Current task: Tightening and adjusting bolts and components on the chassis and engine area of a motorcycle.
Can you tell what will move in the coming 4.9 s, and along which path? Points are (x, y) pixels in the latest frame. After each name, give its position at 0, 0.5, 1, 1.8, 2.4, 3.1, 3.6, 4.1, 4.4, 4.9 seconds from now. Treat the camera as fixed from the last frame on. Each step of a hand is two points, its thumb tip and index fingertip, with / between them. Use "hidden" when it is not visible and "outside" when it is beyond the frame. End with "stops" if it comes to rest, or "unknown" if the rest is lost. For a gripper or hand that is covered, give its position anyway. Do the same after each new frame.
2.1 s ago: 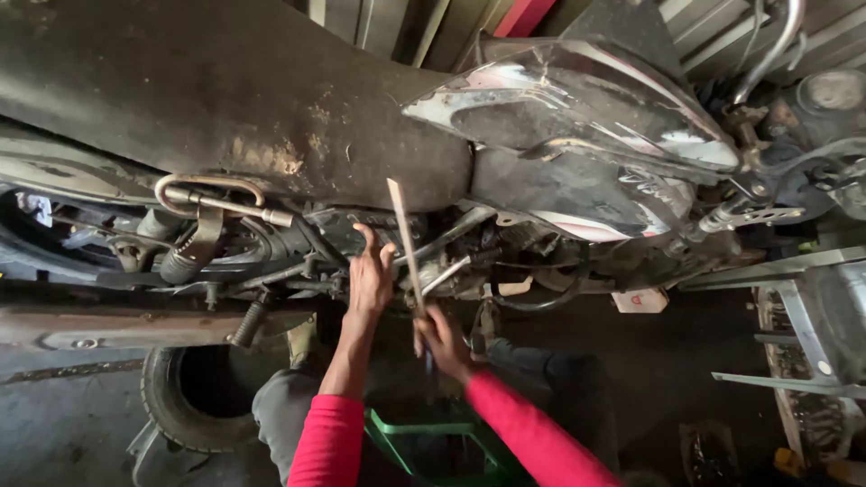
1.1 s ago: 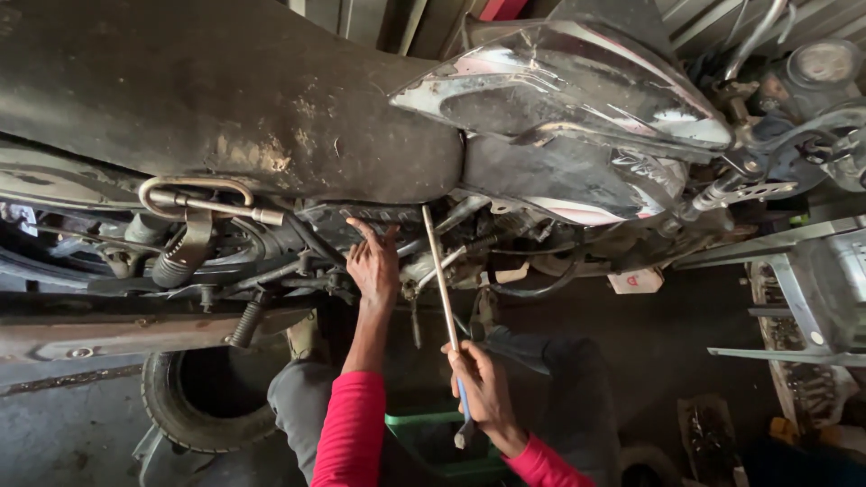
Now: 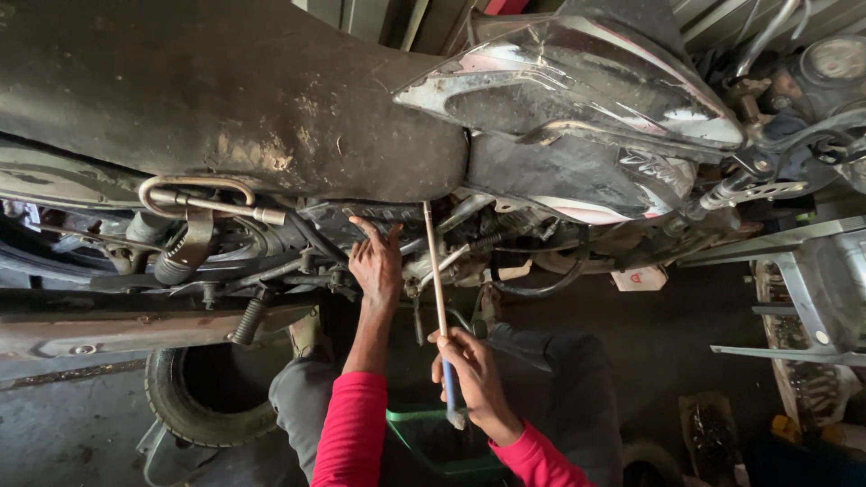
T-handle socket wrench with blue grip: (441, 314) (455, 306) (448, 298) (452, 292) (451, 294) (454, 298) stops
right hand: (443, 340)/(429, 342) (447, 328)/(449, 332) (447, 313)/(441, 327) (451, 303)/(441, 298) (451, 298)/(437, 292) (457, 294)/(447, 288) (458, 289)/(448, 283) (456, 286)/(444, 279) (459, 280)/(446, 279) (459, 284)/(451, 278)

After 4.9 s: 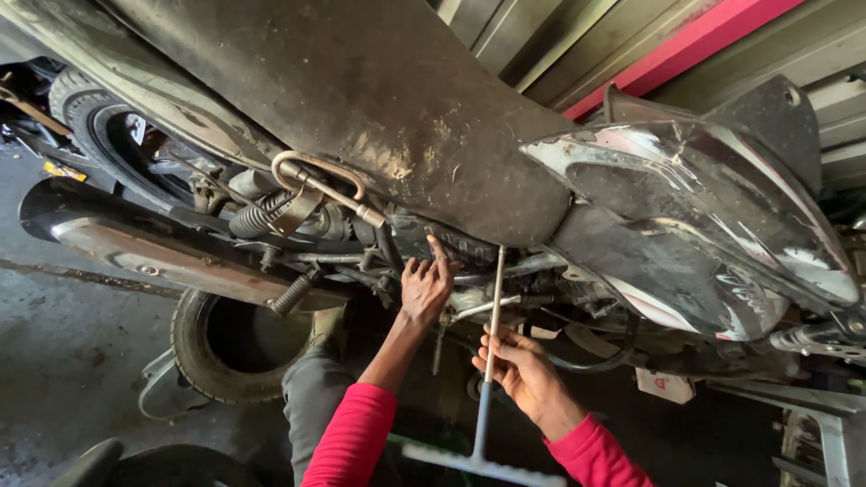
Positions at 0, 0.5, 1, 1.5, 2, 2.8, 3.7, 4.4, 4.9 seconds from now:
T-handle socket wrench with blue grip: (491, 354) (490, 352) (495, 353) (494, 353) (503, 353) (499, 354) (504, 351) (518, 367) (518, 390)
left hand: (458, 264)/(431, 235) (459, 262)/(434, 234) (457, 261)/(433, 234) (459, 263)/(432, 233) (458, 263)/(433, 233) (458, 264)/(433, 233) (459, 261)/(433, 232) (460, 262)/(437, 228) (461, 264)/(451, 238)
right hand: (497, 341)/(490, 331) (494, 338)/(488, 329) (498, 337)/(485, 323) (506, 327)/(488, 321) (509, 332)/(498, 325) (506, 329)/(494, 318) (507, 323)/(504, 315) (526, 347)/(513, 340) (526, 375)/(514, 367)

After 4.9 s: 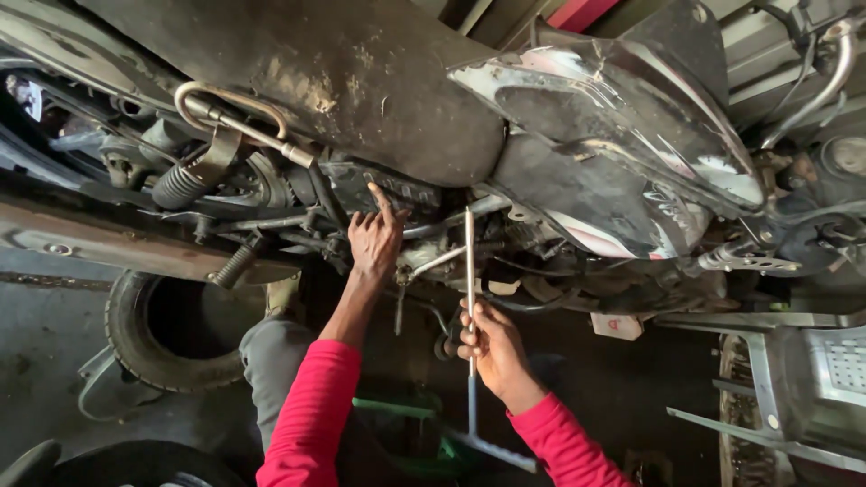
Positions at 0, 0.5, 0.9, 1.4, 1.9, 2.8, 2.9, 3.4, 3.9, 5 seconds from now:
T-handle socket wrench with blue grip: (471, 325) (457, 320) (454, 320) (455, 331) (460, 363) (473, 306) (486, 297) (515, 313) (512, 330) (505, 268)
small metal bolt: hidden (450, 209) (444, 210) (440, 227) (454, 279) (437, 338) (438, 334) hidden hidden hidden
left hand: (404, 218)/(390, 190) (395, 210)/(374, 181) (394, 214)/(381, 189) (401, 250)/(404, 237) (459, 268)/(465, 274) (439, 335)/(438, 352) (441, 333)/(437, 349) (472, 361)/(462, 363) (474, 357)/(471, 368) (485, 306)/(478, 319)
right hand: (477, 309)/(465, 305) (462, 303)/(451, 303) (459, 303)/(447, 302) (460, 319)/(449, 320) (460, 343)/(443, 343) (465, 313)/(463, 303) (479, 308)/(481, 298) (504, 313)/(497, 314) (542, 400)/(502, 367) (508, 262)/(508, 257)

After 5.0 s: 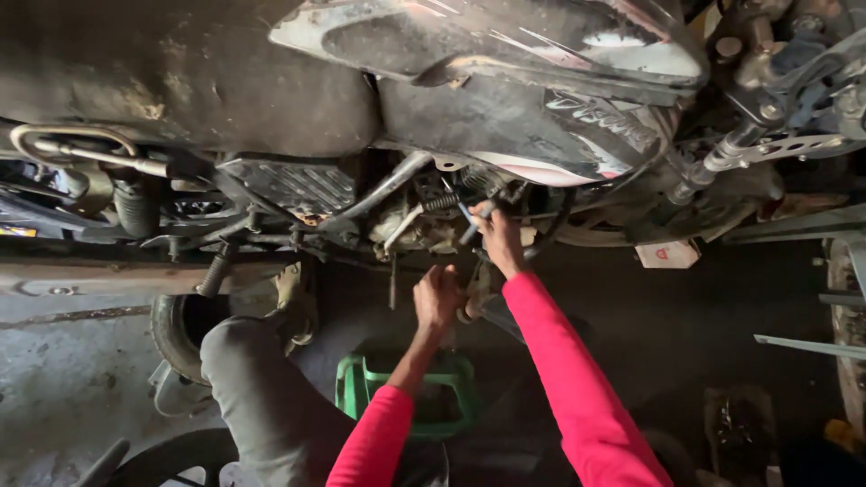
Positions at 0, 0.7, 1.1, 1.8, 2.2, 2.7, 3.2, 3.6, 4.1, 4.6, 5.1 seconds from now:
T-handle socket wrench with blue grip: (474, 222) (458, 192) stops
small metal bolt: hidden (423, 263) (405, 243) (386, 159) (383, 158) (379, 162) (376, 157) (389, 154) (392, 137) hidden hidden
black ribbed box with metal bracket: (298, 184) (298, 184) (298, 184) (305, 173) (316, 174) (318, 172) (315, 175) (312, 169) (311, 161) stops
left hand: (451, 268)/(449, 282) (423, 263)/(422, 267) (408, 241)/(414, 254) (346, 177)/(324, 144) (333, 202)/(324, 146) (332, 202)/(326, 149) (333, 202)/(324, 146) (328, 194)/(322, 146) (322, 197)/(320, 147) stops
right hand: (475, 215)/(475, 209) (457, 247)/(458, 237) (409, 248)/(411, 237) (389, 161)/(390, 154) (386, 161)/(386, 152) (381, 163)/(385, 158) (379, 158)/(382, 154) (392, 157)/(394, 153) (393, 137)/(396, 130) (396, 133)/(402, 129) (390, 132)/(393, 124)

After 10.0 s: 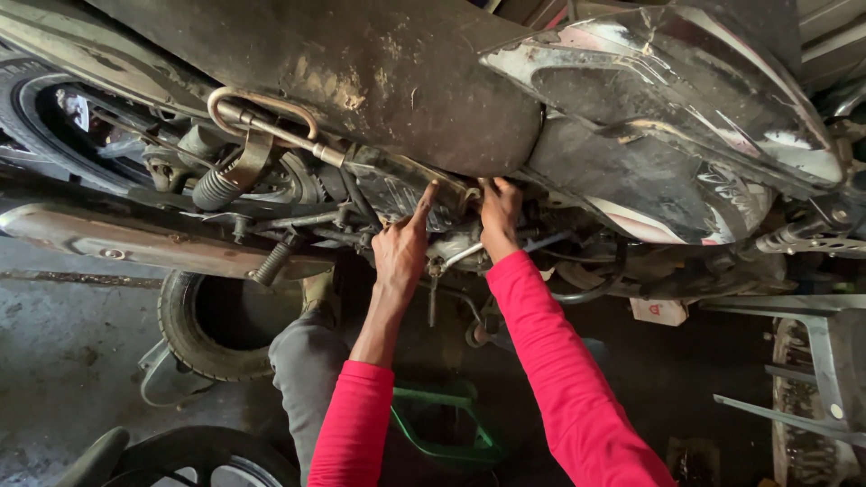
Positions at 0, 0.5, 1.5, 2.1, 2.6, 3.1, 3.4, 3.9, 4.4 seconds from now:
left hand: (411, 230)/(428, 181) (411, 232)/(429, 182) (415, 230)/(429, 182) (416, 226)/(429, 183) (415, 227)/(428, 182) (415, 233)/(427, 185) (413, 225)/(418, 180) (418, 223)/(424, 179) (422, 217)/(424, 175)
right hand: (481, 176)/(480, 175) (482, 174)/(483, 173) (480, 177)/(486, 167) (479, 177)/(488, 172) (474, 181)/(482, 174) (480, 172)/(472, 166) (481, 164)/(466, 157) (489, 160)/(469, 151) (489, 161)/(469, 155)

